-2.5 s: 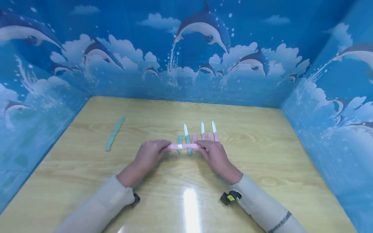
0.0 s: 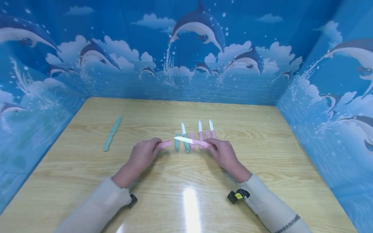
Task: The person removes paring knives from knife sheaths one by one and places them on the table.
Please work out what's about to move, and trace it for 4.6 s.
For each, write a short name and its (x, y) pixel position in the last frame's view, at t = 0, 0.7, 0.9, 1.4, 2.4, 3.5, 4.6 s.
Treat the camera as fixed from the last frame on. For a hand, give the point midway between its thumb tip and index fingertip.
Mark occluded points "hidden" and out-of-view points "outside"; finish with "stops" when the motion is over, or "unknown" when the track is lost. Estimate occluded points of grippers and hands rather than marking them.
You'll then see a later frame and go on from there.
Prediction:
pink-handled paring knife: (195, 142) (195, 140) (197, 139) (200, 136) (202, 136) (176, 130) (169, 140)
pink knife sheath: (165, 144) (161, 142) (161, 143) (163, 144) (164, 145) (162, 136) (161, 142)
left hand: (162, 145) (160, 142) (160, 143) (162, 145) (164, 146) (160, 135) (157, 142)
right hand: (204, 145) (203, 145) (204, 145) (201, 148) (196, 148) (174, 138) (167, 146)

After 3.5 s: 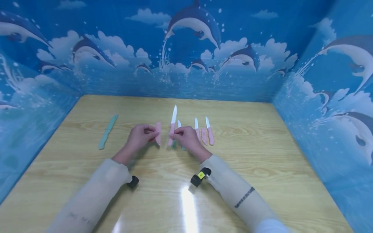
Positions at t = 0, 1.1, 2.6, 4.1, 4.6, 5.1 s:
pink-handled paring knife: (173, 127) (164, 138) (161, 140) (161, 135) stops
left hand: (156, 132) (153, 140) (153, 139) (139, 142) (128, 137) (117, 131)
right hand: (170, 135) (163, 143) (163, 144) (151, 141) (138, 140) (134, 134)

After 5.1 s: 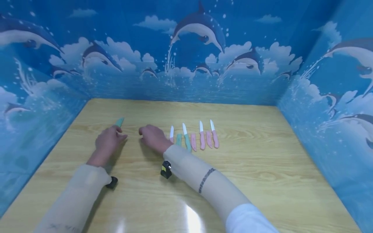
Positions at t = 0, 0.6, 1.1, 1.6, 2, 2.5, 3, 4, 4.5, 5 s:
green-handled paring knife: hidden hidden (113, 136) (123, 136) (129, 137) (143, 145) (160, 152) (171, 159) (175, 164) (182, 167)
green knife sheath: (120, 122) (117, 126) (121, 127) (129, 131) (137, 134) (153, 142) (173, 151) (188, 156) (186, 150) (184, 150)
left hand: (123, 134) (111, 140) (111, 141) (123, 137) (128, 138) (141, 146) (159, 154) (169, 161) (175, 168) (184, 176)
right hand: (140, 137) (134, 137) (133, 130) (134, 127) (143, 132) (157, 144) (172, 153) (185, 157) (189, 145) (183, 141)

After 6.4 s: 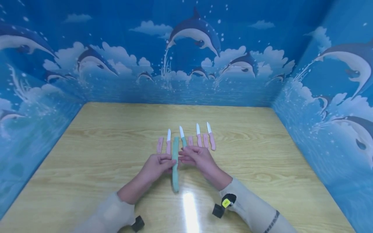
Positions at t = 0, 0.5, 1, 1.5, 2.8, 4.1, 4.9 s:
green-handled paring knife: (175, 172) (172, 163) (172, 164) (178, 163) (183, 153) (184, 154) (183, 156)
green knife sheath: (175, 152) (170, 143) (167, 143) (160, 150) (166, 154) (165, 157) (167, 158)
left hand: (176, 161) (172, 154) (171, 154) (164, 152) (159, 154) (165, 154) (166, 159)
right hand: (182, 149) (173, 172) (171, 176) (183, 167) (197, 150) (197, 156) (195, 150)

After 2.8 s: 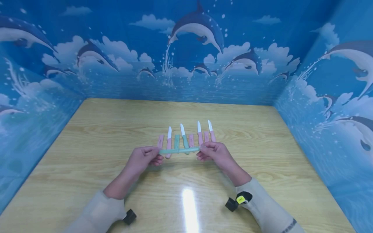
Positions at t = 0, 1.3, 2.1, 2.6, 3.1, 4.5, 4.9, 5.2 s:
left hand: (160, 152) (166, 152) (167, 157) stops
right hand: (198, 149) (198, 154) (196, 149) (186, 154) (185, 156) (190, 154) stops

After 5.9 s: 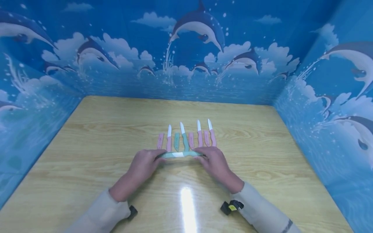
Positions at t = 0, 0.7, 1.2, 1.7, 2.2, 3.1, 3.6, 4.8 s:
green-handled paring knife: (188, 154) (190, 154) (204, 149) (204, 150) (205, 150) (206, 148) (203, 151) (167, 134)
green knife sheath: (166, 155) (166, 156) (155, 154) (156, 154) (152, 152) (153, 156) (154, 157) (142, 141)
left hand: (166, 157) (167, 157) (154, 154) (155, 155) (152, 149) (153, 153) (153, 154) (140, 137)
right hand: (193, 154) (196, 155) (210, 151) (209, 152) (209, 154) (205, 154) (200, 160) (166, 140)

